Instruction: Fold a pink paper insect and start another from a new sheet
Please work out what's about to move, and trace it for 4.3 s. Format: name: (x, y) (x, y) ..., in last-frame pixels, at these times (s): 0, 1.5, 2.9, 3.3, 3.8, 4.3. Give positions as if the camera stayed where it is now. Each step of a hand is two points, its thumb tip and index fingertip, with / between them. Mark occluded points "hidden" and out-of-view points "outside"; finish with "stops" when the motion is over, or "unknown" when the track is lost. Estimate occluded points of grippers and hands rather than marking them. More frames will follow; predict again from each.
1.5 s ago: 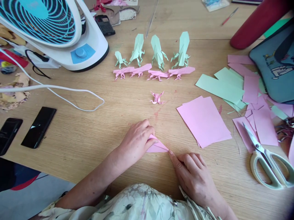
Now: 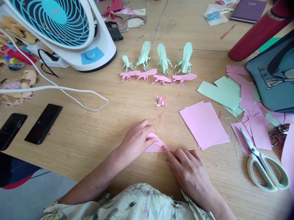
folded pink paper triangle: (155, 143) (152, 138) (151, 134) (150, 134) (151, 135) (152, 136)
left hand: (155, 138)/(151, 139) (149, 145)/(155, 140) (152, 159)/(160, 145) (154, 158)/(161, 145) (157, 165)/(161, 147) (157, 166)/(159, 146)

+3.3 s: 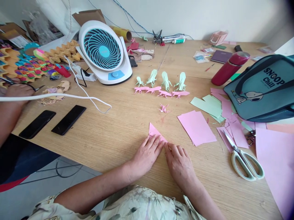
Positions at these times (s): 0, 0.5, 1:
left hand: (158, 152)/(163, 142) (160, 158)/(163, 142) (160, 159)/(162, 142)

